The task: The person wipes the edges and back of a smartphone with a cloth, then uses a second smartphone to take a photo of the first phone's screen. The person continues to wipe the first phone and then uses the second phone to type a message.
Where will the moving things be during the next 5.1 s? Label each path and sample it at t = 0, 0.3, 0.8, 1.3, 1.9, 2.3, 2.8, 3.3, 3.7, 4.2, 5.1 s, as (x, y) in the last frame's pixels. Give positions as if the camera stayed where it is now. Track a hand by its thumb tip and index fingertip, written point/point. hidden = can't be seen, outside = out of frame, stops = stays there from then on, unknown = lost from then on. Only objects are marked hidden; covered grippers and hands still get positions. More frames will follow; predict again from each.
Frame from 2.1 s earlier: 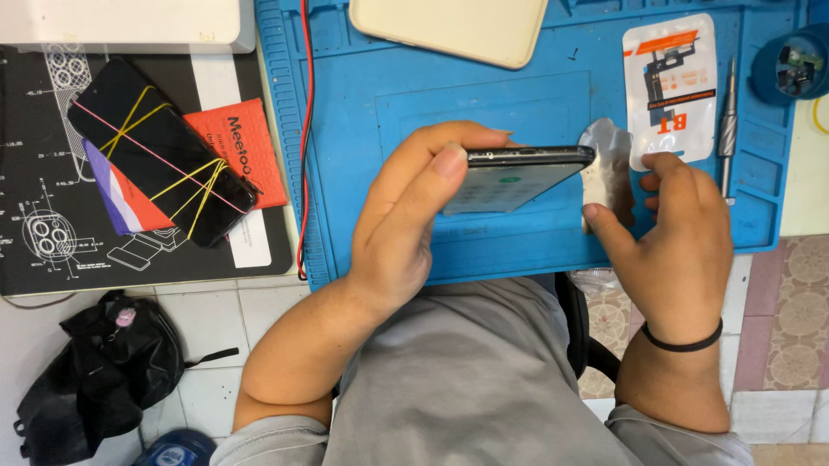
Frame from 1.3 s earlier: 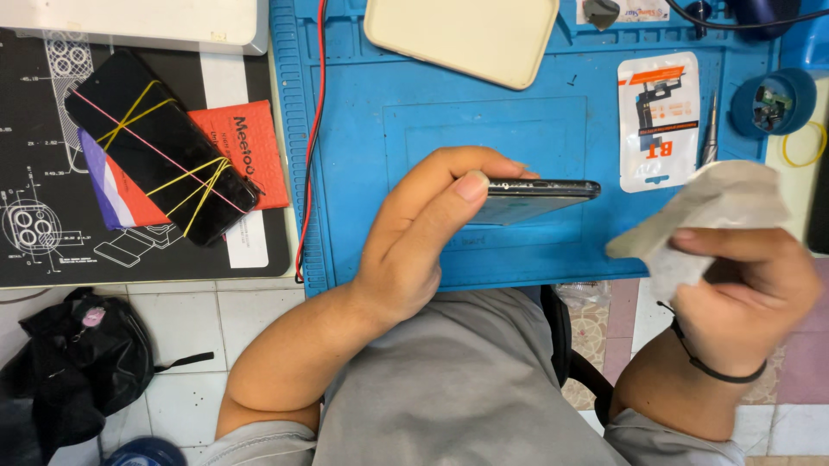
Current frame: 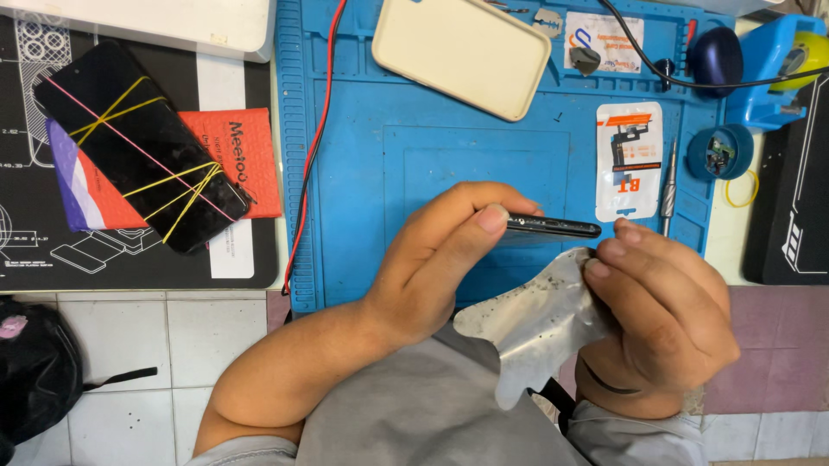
black smartphone: (538, 228) (535, 226) (540, 226) (541, 232) (543, 239) (534, 244) (526, 247) (521, 236) (529, 227) (525, 245) (539, 252)
thin curved metal pry tool: (539, 324) (534, 314) (525, 305) (528, 300) (527, 324) (528, 330) (520, 320) (522, 299) (539, 268) (542, 237) (540, 241)
left hand: (491, 217)/(528, 213) (488, 218)/(524, 215) (489, 214)/(526, 215) (499, 214)/(527, 225) (499, 217)/(524, 227) (493, 222)/(515, 235) (488, 229)/(509, 241) (480, 243)/(509, 230) (493, 270)/(476, 226) (533, 283)/(528, 255) (566, 291)/(569, 262)
right hand: (589, 265)/(601, 264) (578, 260)/(587, 255) (588, 266)/(595, 248) (584, 253)/(595, 251) (578, 267)/(584, 266) (570, 273)/(580, 270) (580, 272)/(579, 263) (562, 269)/(579, 253) (571, 244)/(593, 236) (575, 251)/(608, 239) (577, 261)/(612, 258)

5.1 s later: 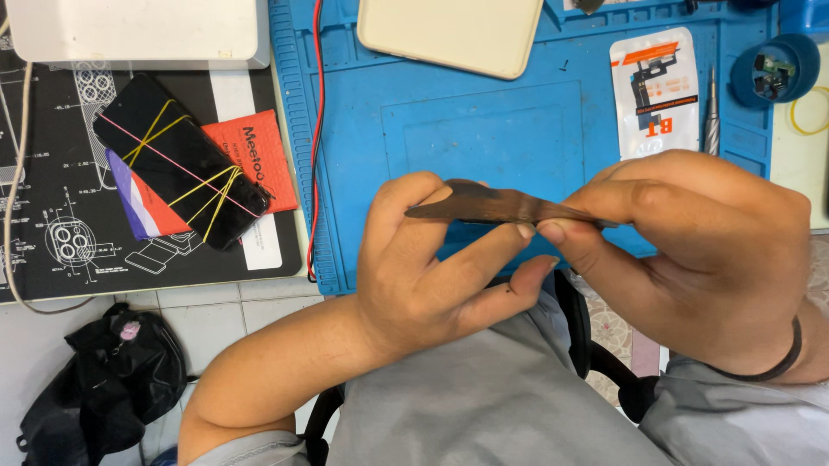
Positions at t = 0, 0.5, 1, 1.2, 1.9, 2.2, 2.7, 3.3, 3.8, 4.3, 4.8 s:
black smartphone: (503, 217) (503, 226) (499, 226) (499, 227) (509, 218) (476, 192) (454, 179) (455, 171) (460, 204) (458, 209) (458, 200)
thin curved metal pry tool: (508, 207) (506, 208) (516, 197) (517, 197) (560, 214) (687, 130) (657, 111) (612, 263) (535, 309) (528, 302) (506, 272)
left hand: (543, 255)/(527, 222) (551, 255)/(528, 226) (557, 279)/(521, 239) (543, 278)/(514, 243) (569, 239)/(519, 221) (539, 195)/(463, 182) (518, 176)/(453, 167) (494, 176)/(446, 174) (467, 289)/(445, 213) (467, 305)/(451, 220) (469, 295)/(449, 212)
right hand: (546, 222)/(579, 212) (546, 233)/(579, 220) (556, 237)/(587, 221) (556, 237)/(587, 221) (568, 235)/(597, 222) (621, 185)/(646, 174) (618, 159)/(634, 161) (522, 207)/(552, 185) (484, 223)/(511, 208) (487, 228)/(512, 211) (494, 198)/(504, 199)

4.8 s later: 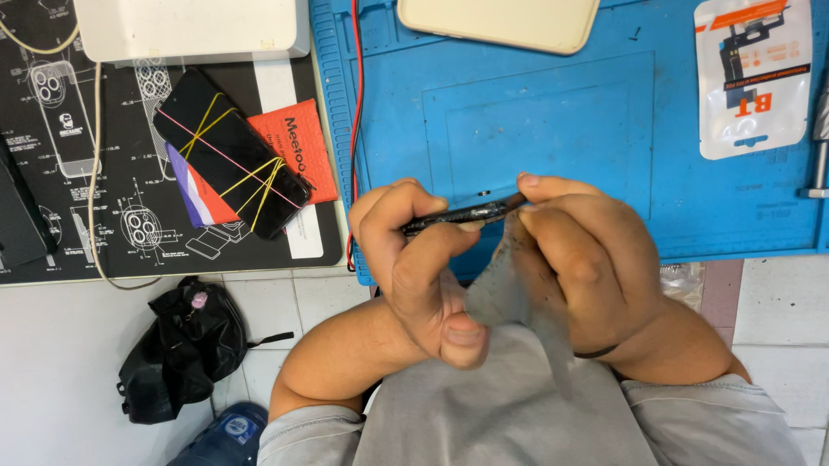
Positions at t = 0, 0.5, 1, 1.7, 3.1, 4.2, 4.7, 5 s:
thin curved metal pry tool: (522, 291) (491, 287) (529, 270) (539, 256) (498, 294) (519, 250) (522, 241) (526, 240)
left hand: (476, 320)/(463, 225) (466, 324)/(445, 228) (473, 327)/(451, 231) (527, 277)/(449, 234) (489, 321)/(445, 240) (482, 271)/(441, 230) (516, 247)/(447, 232) (509, 243)/(451, 234)
right hand: (515, 207)/(523, 214) (506, 212)/(519, 209) (496, 224)/(530, 207) (501, 231)/(523, 200) (498, 236)/(523, 222) (491, 218)/(528, 202) (509, 215)/(531, 199) (504, 224)/(535, 204)

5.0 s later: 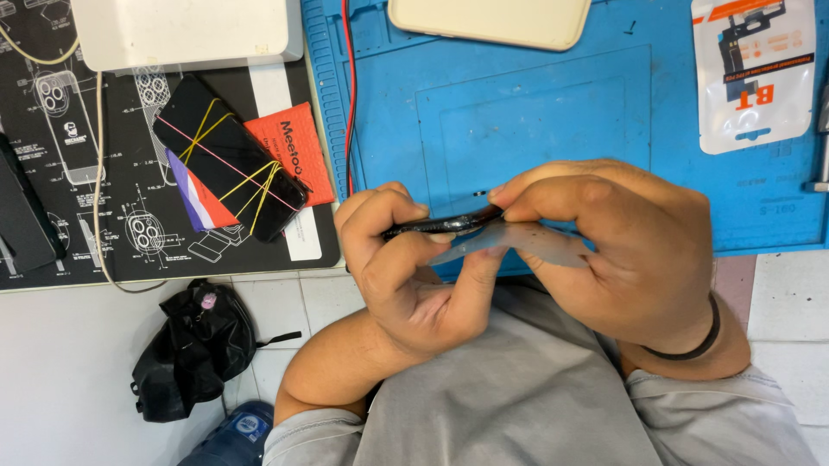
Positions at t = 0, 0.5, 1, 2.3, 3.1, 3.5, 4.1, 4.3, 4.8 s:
black smartphone: (459, 220) (459, 220) (459, 223) (456, 232) (456, 233) (458, 231) (456, 200) (459, 197) (463, 198)
thin curved metal pry tool: (516, 241) (516, 240) (516, 238) (512, 239) (511, 237) (515, 235) (495, 161) (494, 153) (480, 152)
left hand: (501, 242)/(439, 236) (499, 239)/(438, 240) (499, 241)/(441, 242) (497, 245)/(436, 248) (495, 242)/(434, 253) (487, 246)/(432, 249) (443, 221)/(418, 212) (454, 209)/(421, 209) (454, 205)/(417, 209)
right hand: (494, 224)/(524, 204) (502, 220)/(523, 210) (499, 219)/(520, 206) (503, 231)/(521, 213) (501, 241)/(522, 216) (507, 229)/(517, 210) (502, 202)/(532, 179) (505, 197)/(565, 178) (505, 199)/(540, 179)

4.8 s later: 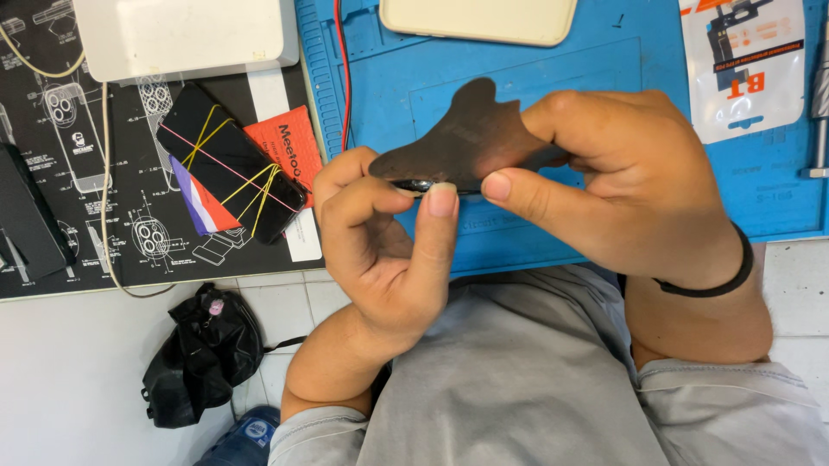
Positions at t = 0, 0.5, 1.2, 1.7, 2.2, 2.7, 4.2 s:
black smartphone: (453, 189) (450, 190) (461, 193) (473, 190) (473, 196) (461, 200) (457, 197)
thin curved metal pry tool: (469, 142) (521, 190) (532, 299) (464, 294) (463, 289) (468, 246) (491, 228)
left hand: (446, 197)/(408, 201) (431, 199)/(394, 210) (404, 250)/(382, 221) (397, 293)/(398, 228) (421, 301)/(402, 236) (450, 265)/(394, 228) (466, 236)/(395, 222)
right hand: (495, 189)/(529, 168) (504, 191)/(522, 169) (531, 218)/(561, 204) (493, 211)/(513, 200) (499, 193)/(501, 189) (511, 207)/(507, 180) (508, 213)/(508, 183)

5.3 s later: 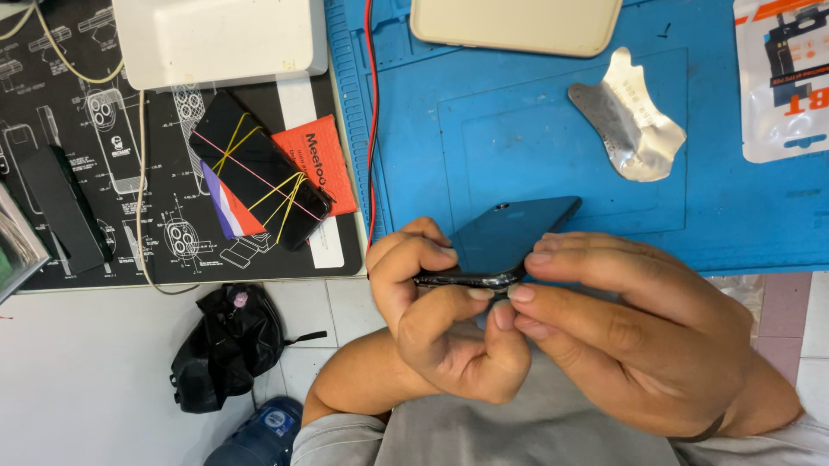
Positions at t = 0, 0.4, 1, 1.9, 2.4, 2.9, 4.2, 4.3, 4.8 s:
black smartphone: (501, 239) (499, 242) (499, 245) (503, 241) (505, 238) (505, 235) (496, 233) (496, 233) (484, 232)
left hand: (501, 305)/(473, 295) (502, 310)/(471, 300) (493, 316)/(452, 305) (510, 285)/(451, 300) (509, 283)/(453, 298) (503, 278)/(450, 297) (471, 273)/(417, 281) (467, 272)/(413, 280) (448, 263)/(400, 278)
right hand: (523, 324)/(533, 285) (528, 307)/(536, 287) (527, 291)/(540, 270) (538, 273)/(550, 255) (542, 260)/(556, 249) (544, 249)/(557, 244) (542, 229)/(554, 226) (545, 231)/(557, 227) (550, 218)/(561, 217)

